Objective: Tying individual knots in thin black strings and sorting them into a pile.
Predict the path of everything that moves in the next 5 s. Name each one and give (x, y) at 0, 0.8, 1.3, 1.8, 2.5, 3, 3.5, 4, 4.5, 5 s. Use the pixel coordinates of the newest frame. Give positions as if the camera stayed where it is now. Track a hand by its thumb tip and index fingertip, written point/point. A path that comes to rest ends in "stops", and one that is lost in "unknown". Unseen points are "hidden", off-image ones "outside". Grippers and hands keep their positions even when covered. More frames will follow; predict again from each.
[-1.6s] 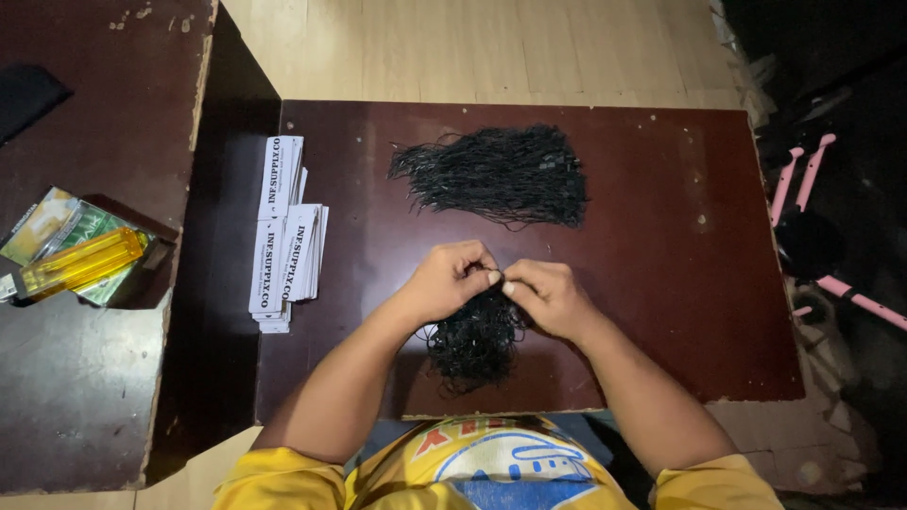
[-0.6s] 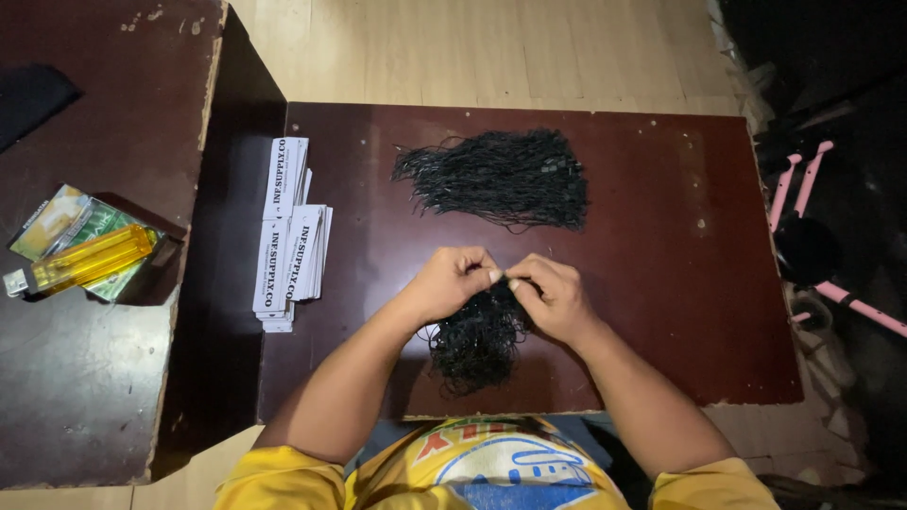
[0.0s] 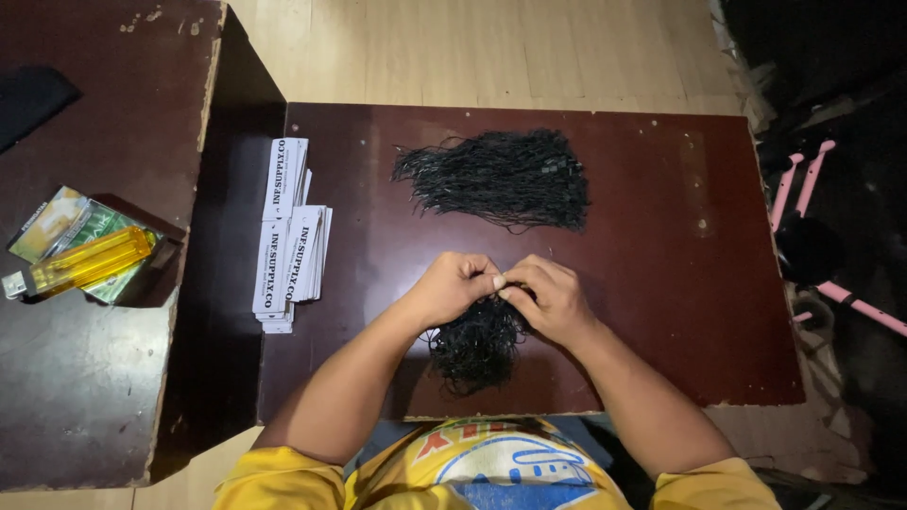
left hand: (499, 283)/(499, 287) (497, 283)/(499, 288) (497, 282)/(499, 286) (496, 278)/(498, 280) (490, 268)/(485, 261) (493, 275)/(489, 271) (517, 299)/(511, 260) (506, 287)/(502, 280) (508, 296)/(501, 270) (506, 293)/(498, 287)
right hand: (501, 286)/(501, 279) (502, 292)/(509, 287) (512, 273)/(508, 273) (497, 296)/(512, 299) (496, 314)/(505, 294) (500, 303)/(496, 290) (511, 282)/(510, 282) (518, 271)/(514, 271) stops

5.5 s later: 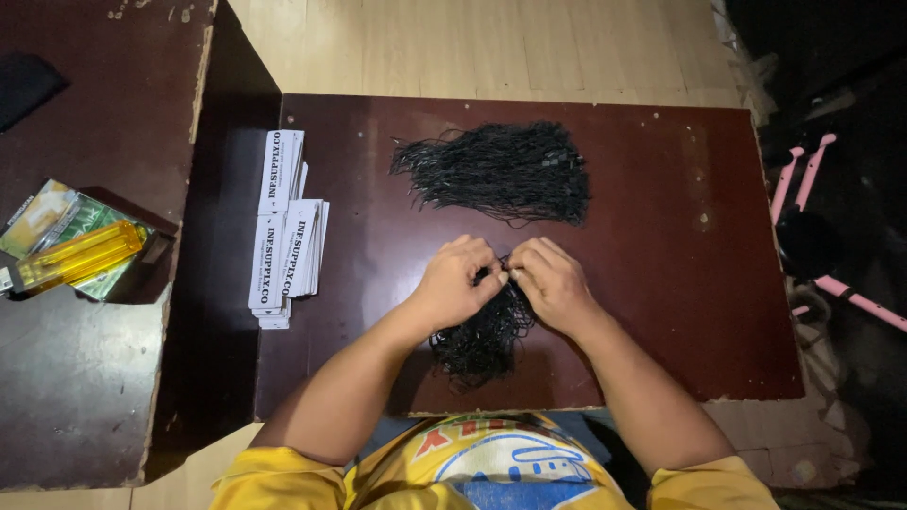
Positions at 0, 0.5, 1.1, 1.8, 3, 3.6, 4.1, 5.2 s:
thin black string: (506, 269) (509, 272) (510, 270) (516, 253) (519, 260) (528, 239) (501, 218) (498, 214)
left hand: (503, 279)/(493, 279) (505, 281)/(504, 278) (503, 287)/(503, 284) (484, 285)/(483, 282) (503, 266)/(496, 244) (479, 239)/(484, 242) (441, 220)/(434, 216) (476, 241)/(488, 222)
right hand: (512, 267)/(511, 269) (521, 265)/(515, 266) (523, 258)/(519, 256) (559, 235)/(555, 233) (542, 253)/(539, 254) (583, 220)/(584, 219) (567, 226)/(566, 227) (527, 248)/(515, 230)

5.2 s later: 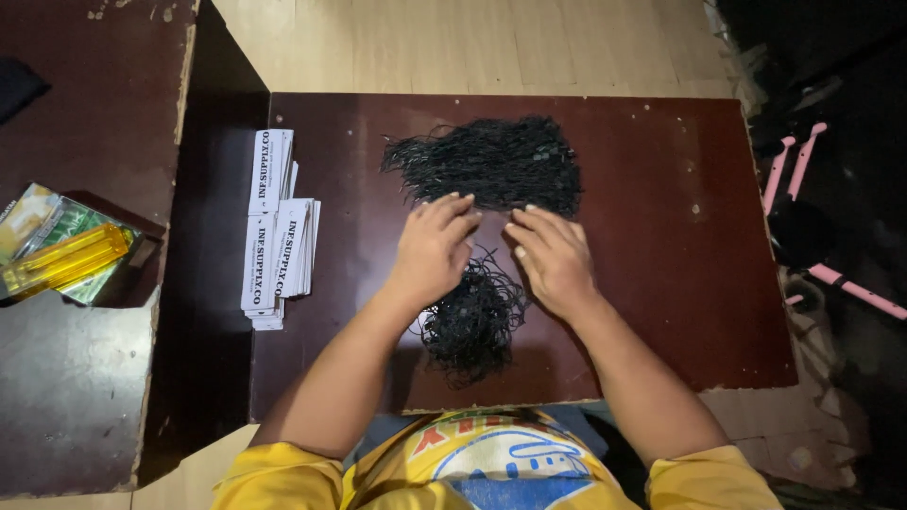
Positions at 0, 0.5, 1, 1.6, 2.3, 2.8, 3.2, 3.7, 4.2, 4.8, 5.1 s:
thin black string: hidden hidden (492, 251) (491, 252) (495, 262) (501, 267) (509, 260) (523, 246) (495, 212) (494, 220) (492, 220)
left hand: (468, 239)/(480, 219) (450, 234)/(453, 232) (476, 264)/(469, 261) (478, 255)/(470, 261) (494, 270)/(490, 251) (500, 283)/(504, 257) (511, 281)/(502, 238) (486, 261)/(493, 261) (427, 203)/(427, 208) (418, 219)/(415, 201) (438, 233)/(440, 231)
right hand: (520, 245)/(508, 227) (537, 237)/(525, 227) (513, 250)/(503, 243) (511, 251)/(503, 246) (494, 273)/(492, 261) (505, 263)/(502, 263) (522, 250)/(522, 250) (567, 226)/(567, 218) (568, 215)/(569, 212) (572, 218)/(570, 211) (550, 234)/(540, 230)

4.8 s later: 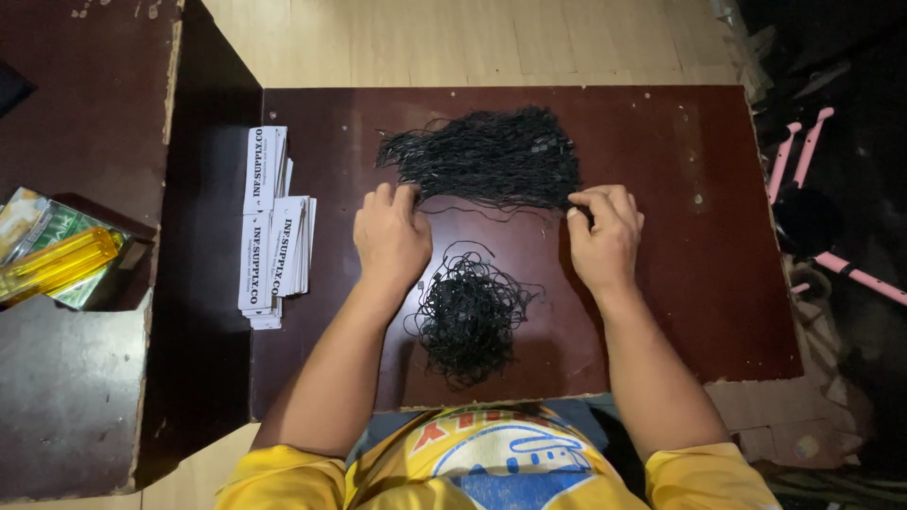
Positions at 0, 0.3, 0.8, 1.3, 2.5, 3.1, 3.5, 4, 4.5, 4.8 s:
thin black string: hidden hidden hidden hidden (500, 262) (507, 259) (504, 266) (512, 256) (510, 258) (489, 214)
left hand: (418, 215)/(414, 197) (438, 229)/(439, 227) (454, 236)/(457, 219) (481, 258)/(485, 229) (500, 265)/(489, 266) (495, 263)/(493, 274) (521, 295)/(518, 232) (511, 291)/(514, 237) (499, 279)/(502, 281) (438, 204)/(442, 209)
right hand: (574, 211)/(571, 203) (552, 228)/(541, 224) (540, 235)/(536, 218) (502, 257)/(492, 233) (502, 266)/(497, 253) (523, 247)/(528, 249) (514, 255)/(510, 265) (517, 251)/(521, 262) (529, 239)/(531, 233) (544, 225)/(535, 219)

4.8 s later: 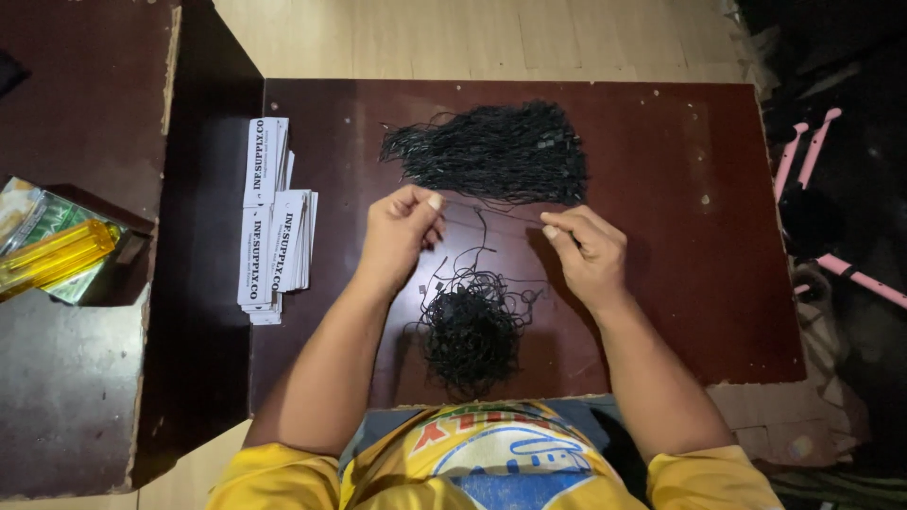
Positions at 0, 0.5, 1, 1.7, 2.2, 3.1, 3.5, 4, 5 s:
thin black string: (493, 211) (497, 208) (490, 214) (483, 224) (508, 236) (489, 206) (494, 206) (498, 205) hidden
left hand: (441, 200)/(445, 205) (433, 206)/(423, 205) (425, 210)/(415, 211) (413, 220)/(409, 220) (471, 268)/(467, 270) (429, 216)/(423, 215) (426, 210)/(431, 207) (461, 232)/(459, 226) (480, 259)/(475, 259)
right hand: (549, 223)/(540, 218) (567, 209)/(567, 208) (554, 219)/(553, 217) (545, 230)/(543, 227) (547, 227)/(541, 218) (551, 221)/(545, 212) (562, 214)/(557, 208) (539, 232)/(537, 218) (532, 233)/(531, 214)

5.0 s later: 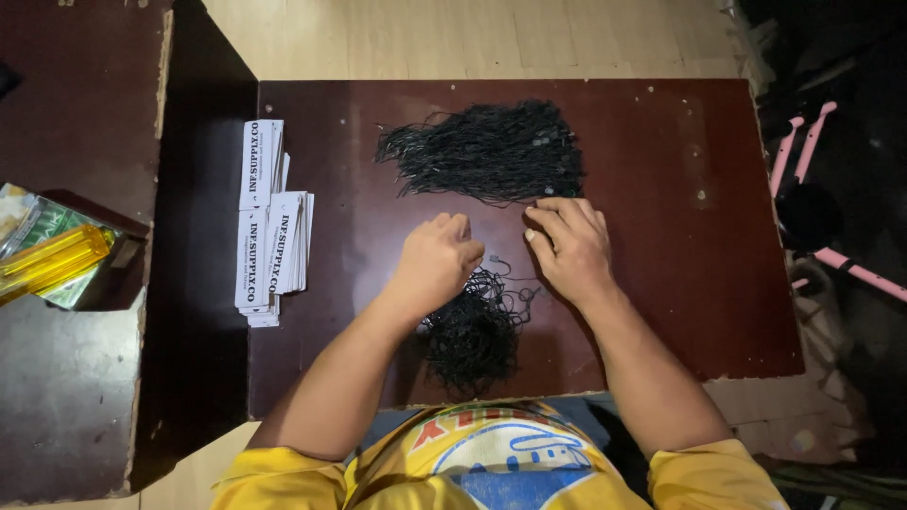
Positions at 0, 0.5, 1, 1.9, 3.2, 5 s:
thin black string: (497, 264) (498, 266) (502, 257) (500, 257) (489, 247) (493, 253)
left hand: (478, 258)/(473, 259) (485, 264)/(478, 264) (489, 261)/(481, 268) (485, 255)/(480, 258) (473, 235)/(477, 219) unknown
right hand: (530, 231)/(529, 213) (528, 230)/(526, 215) (527, 230)/(525, 218) (530, 227)/(524, 218) (518, 240)/(516, 241) (533, 234)/(524, 230)

